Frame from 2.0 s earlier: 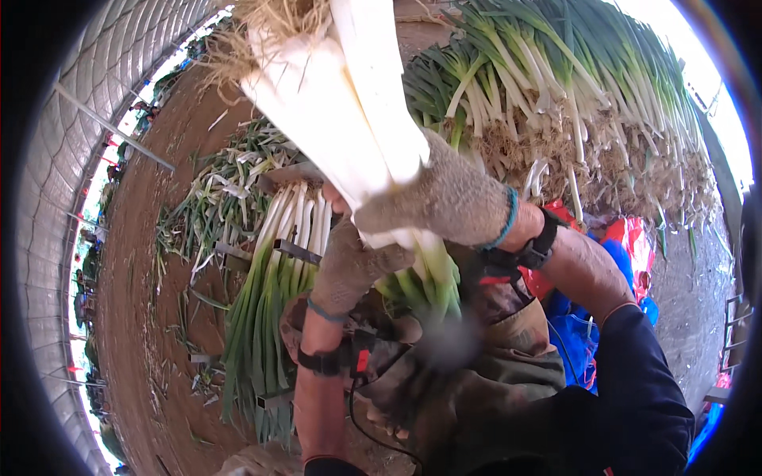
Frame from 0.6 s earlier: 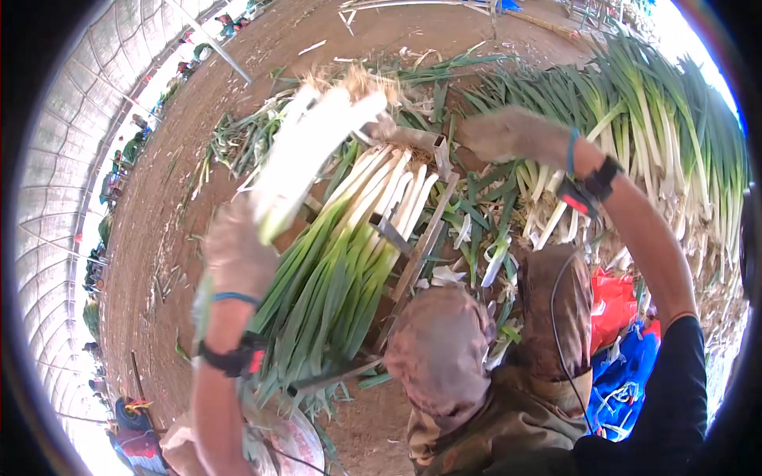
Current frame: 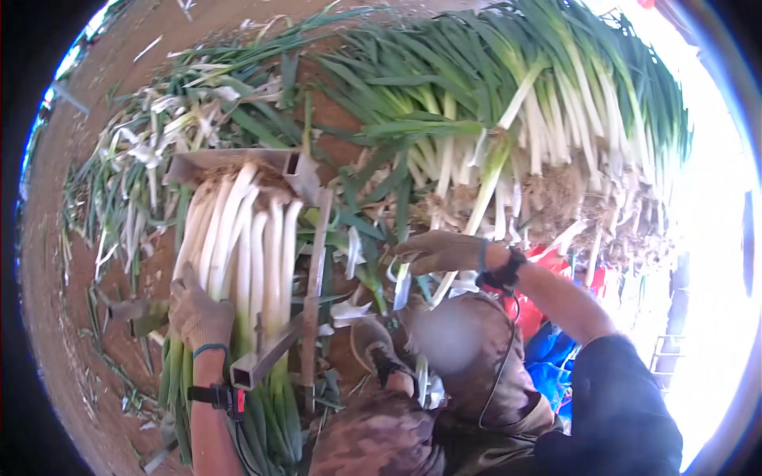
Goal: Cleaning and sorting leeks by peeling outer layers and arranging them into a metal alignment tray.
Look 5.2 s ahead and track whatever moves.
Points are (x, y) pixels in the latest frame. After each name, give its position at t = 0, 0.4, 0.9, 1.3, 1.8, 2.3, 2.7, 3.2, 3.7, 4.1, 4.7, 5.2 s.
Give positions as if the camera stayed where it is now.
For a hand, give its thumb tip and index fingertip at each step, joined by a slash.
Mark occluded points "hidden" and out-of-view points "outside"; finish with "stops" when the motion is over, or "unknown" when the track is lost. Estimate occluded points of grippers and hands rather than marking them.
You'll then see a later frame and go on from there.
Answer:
bunch of leeks: (212, 286) (209, 288) (248, 315) hidden hidden hidden hidden hidden hidden hidden hidden hidden
bunch of leeks: (486, 196) (486, 196) (460, 214) (417, 348) (405, 270) (400, 258) (427, 250) (398, 345) (420, 340) (415, 357) outside (588, 391)
slender leek: (520, 98) (520, 98) (520, 98) (520, 98) (522, 87) (539, 158) (483, 225) (442, 331) (475, 368) hidden hidden hidden
thick leek: hidden hidden hidden hidden hidden (575, 142) (575, 142) (571, 150) (614, 252) (455, 395) hidden hidden
left hand: (217, 307)/(184, 271) (186, 300)/(161, 268) (430, 356)/(413, 328) outside (455, 377)/(449, 375) (447, 342)/(444, 329) (457, 318)/(454, 310) (435, 426)/(437, 417) (471, 402)/(473, 392) (461, 423)/(459, 410) outside outside/(620, 465)
right hand: (417, 267)/(403, 248) (477, 251)/(468, 244) (462, 303)/(450, 300) (496, 207)/(490, 190) (501, 107)/(498, 118) (499, 267)/(499, 251) (474, 330)/(466, 323) (591, 215)/(596, 192) (615, 338)/(603, 326) (497, 432)/(486, 427) outside unknown

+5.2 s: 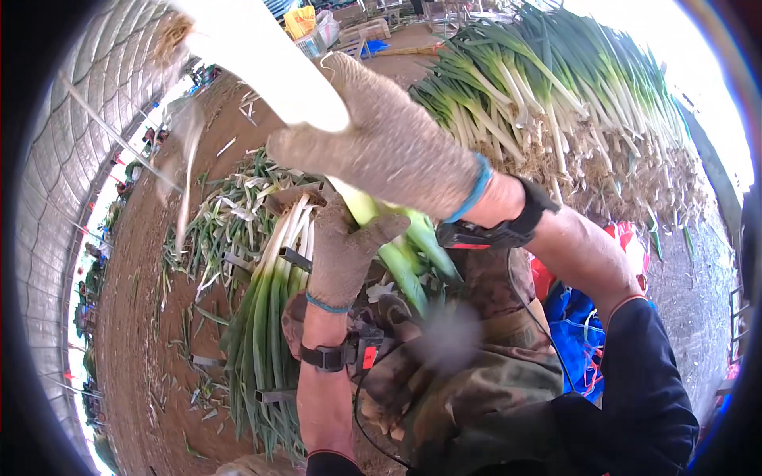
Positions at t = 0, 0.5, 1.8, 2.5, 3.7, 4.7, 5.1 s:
bunch of leeks: (339, 167) (380, 167) (199, 153) (268, 293) (306, 269) (298, 276) (301, 281)
left hand: (397, 218)/(386, 198) (420, 225)/(413, 206) (227, 73)/(221, 47) (271, 328)/(263, 324) (321, 301)/(313, 277) (303, 299)/(300, 287) (311, 377)/(302, 384)
right hand: (273, 150)/(288, 100) (371, 172)/(347, 152) (310, 3)/(261, 9) (400, 173)/(396, 168) (324, 248)/(323, 249) (315, 245)/(312, 238) (312, 251)/(315, 246)

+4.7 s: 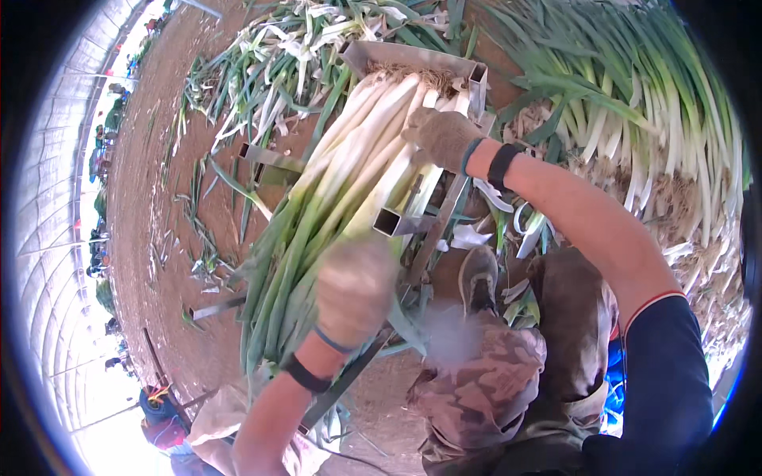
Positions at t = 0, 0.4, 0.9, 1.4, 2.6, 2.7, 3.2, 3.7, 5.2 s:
bunch of leeks: (375, 202) (376, 206) (412, 179) hidden hidden hidden hidden hidden hidden
single leek: hidden hidden (703, 162) (692, 132) (521, 127) (527, 117) (518, 127) stops
single leek: hidden hidden hidden hidden hidden hidden (676, 109) (644, 108) (516, 138)
long peeled leek leaf: hidden hidden hidden hidden (588, 220) (575, 266) (632, 265) stops
left hand: (384, 271)/(384, 248) (364, 374)/(348, 375) (376, 278)/(365, 277) (410, 309)/(407, 281) (573, 168)/(568, 165) (579, 150)/(569, 142) (597, 203)/(588, 191) (586, 187)/(582, 182) (597, 210)/(590, 202)
right hand: (418, 153)/(414, 138) (406, 158)/(411, 147) (434, 152)/(429, 134) (695, 196)/(697, 188) (592, 347)/(592, 348) (594, 367)/(595, 369) (667, 154)/(686, 134) (632, 168)/(644, 162) (667, 142)/(680, 140)

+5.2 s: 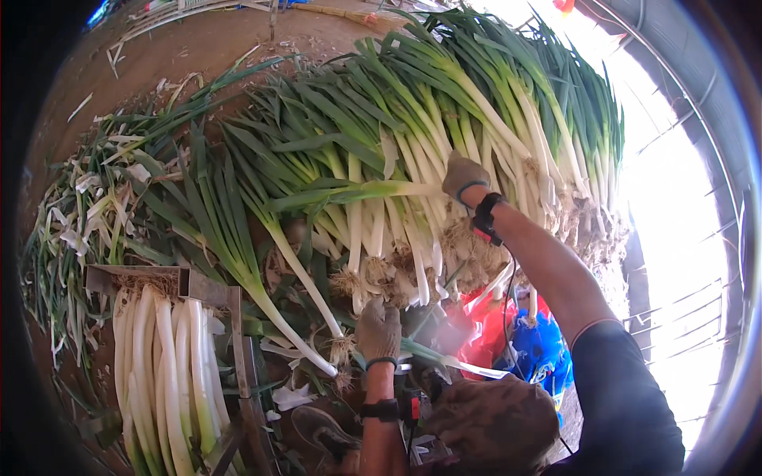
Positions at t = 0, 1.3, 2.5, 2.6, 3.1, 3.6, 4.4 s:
bunch of leeks: hidden (338, 302) (296, 291) (304, 296) (335, 302) (318, 322) outside
left hand: (392, 307)/(382, 301) (398, 316)/(393, 311) (344, 334)/(338, 314) (349, 332)/(344, 317) (386, 332)/(387, 320) (357, 346)/(363, 341) outside
right hand: (443, 181)/(457, 169) (491, 212)/(496, 204) (471, 204)/(468, 181) (466, 193)/(460, 177) (408, 358)/(408, 339) (448, 330)/(436, 312) outside

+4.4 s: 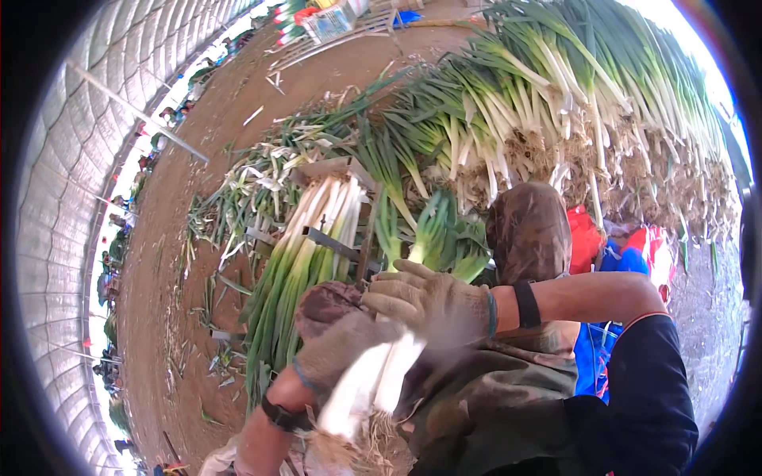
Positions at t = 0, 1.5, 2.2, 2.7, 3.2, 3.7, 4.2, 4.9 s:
bunch of leeks: (399, 321) (462, 209) (443, 234) (436, 209) (447, 160) (254, 85) (202, 278) (307, 263)
peeled leek skin strip: hidden hidden (294, 27) (295, 134) hidden hidden hidden hidden
left hand: (395, 334)/(403, 336) (440, 241)/(431, 212) (271, 65)/(278, 69) (292, 185)/(282, 159) (477, 201)/(407, 153) (245, 97)/(205, 30) (200, 299)/(184, 273) (286, 262)/(275, 239)
right hand: (402, 341)/(368, 296) (476, 203)/(427, 179) (459, 264)/(431, 201) (427, 220)/(392, 172) (398, 151)/(393, 128) (237, 49)/(198, 15) (431, 152)/(429, 139) (314, 230)/(306, 215)

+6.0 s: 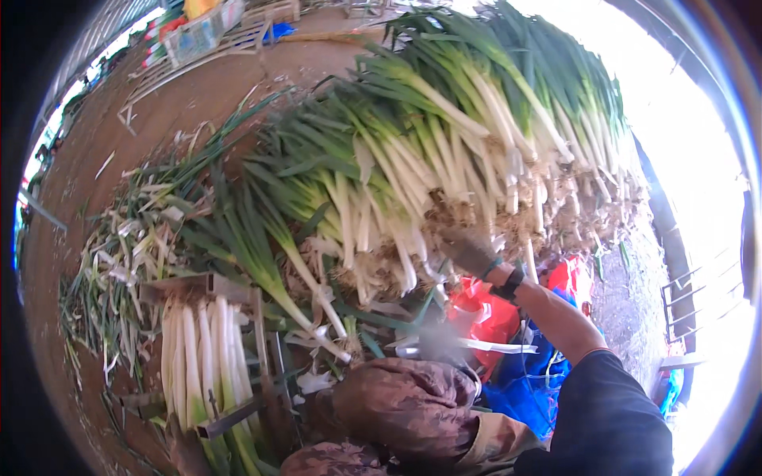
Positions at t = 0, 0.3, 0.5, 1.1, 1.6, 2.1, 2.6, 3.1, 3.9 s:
thick leek: (438, 99) (438, 99) (442, 100) (397, 180) (375, 297) (378, 293) (389, 295) (390, 304) (374, 317)
slender leek: hidden hidden hidden hidden hidden (453, 140) (450, 216) (384, 274) (378, 309)
single leek: hidden hidden hidden hidden hidden hidden hidden (437, 170) (434, 195)
left hand: (188, 432)/(175, 415) (183, 440)/(175, 425) (185, 433)/(173, 420) (190, 392)/(172, 370) (407, 319)/(405, 320) (417, 321)/(402, 318) (426, 325)/(414, 321) (428, 346)/(417, 337) (416, 338)/(408, 333)
right hand: (442, 245)/(439, 233) (461, 166)/(458, 146) (480, 135)/(478, 120) (408, 258)/(420, 256) (453, 306)/(440, 284) (465, 183)/(466, 180) (455, 317)/(457, 298) (436, 395)/(429, 373) (466, 250)/(451, 220)

